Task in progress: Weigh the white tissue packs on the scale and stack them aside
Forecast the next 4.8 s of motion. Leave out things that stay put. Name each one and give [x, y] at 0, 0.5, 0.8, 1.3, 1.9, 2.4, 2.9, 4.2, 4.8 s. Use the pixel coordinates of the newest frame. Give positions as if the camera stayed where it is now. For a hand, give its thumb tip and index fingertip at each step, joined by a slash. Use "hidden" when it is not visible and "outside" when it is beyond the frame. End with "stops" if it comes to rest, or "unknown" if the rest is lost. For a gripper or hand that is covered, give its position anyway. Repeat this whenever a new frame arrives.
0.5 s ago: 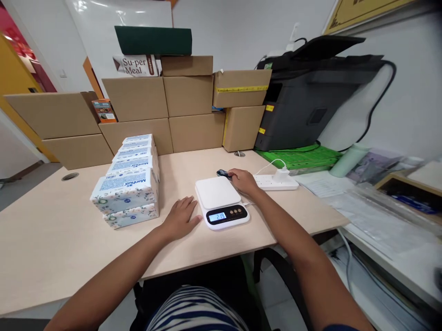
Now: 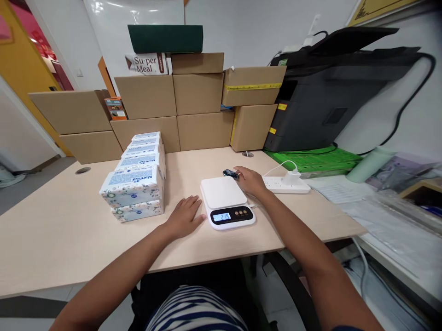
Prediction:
white tissue pack with blue print: [132, 187] [132, 187] [133, 192] [225, 191] [221, 186] [223, 185] [224, 182] stops
left hand: [204, 215]/[200, 201] [56, 252]/[51, 214] [88, 206]/[104, 193] [202, 225]/[199, 198] [207, 196]/[199, 184] [203, 193]/[204, 183] unknown
right hand: [240, 176]/[231, 169] [215, 175]/[212, 164] [152, 209]/[149, 182] [239, 189]/[242, 176] [224, 178]/[228, 158] [228, 186]/[227, 165] [230, 191]/[229, 166] [233, 193]/[230, 166] [248, 164]/[251, 149]

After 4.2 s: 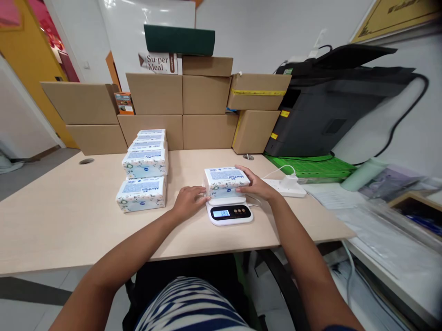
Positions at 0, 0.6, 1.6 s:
left hand: [208, 198]/[208, 194] [200, 187]/[204, 196] [200, 188]/[201, 197]
right hand: [235, 191]/[233, 166] [251, 164]/[254, 151] [274, 162]/[270, 153]

